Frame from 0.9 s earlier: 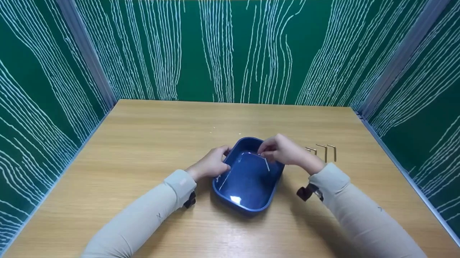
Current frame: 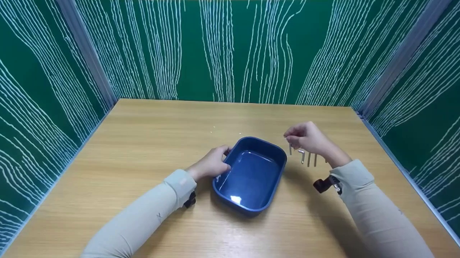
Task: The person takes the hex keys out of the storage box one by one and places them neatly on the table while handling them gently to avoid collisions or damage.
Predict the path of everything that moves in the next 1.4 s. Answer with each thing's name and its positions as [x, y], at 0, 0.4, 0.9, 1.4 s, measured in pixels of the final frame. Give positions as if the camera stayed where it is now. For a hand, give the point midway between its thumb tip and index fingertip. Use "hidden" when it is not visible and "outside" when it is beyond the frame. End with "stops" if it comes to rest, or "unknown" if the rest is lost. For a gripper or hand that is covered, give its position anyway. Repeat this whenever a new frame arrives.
small silver hex key: [290, 148] [296, 148] [297, 152] [294, 158]
right hand: [295, 137] [302, 138] [304, 143] [304, 149]

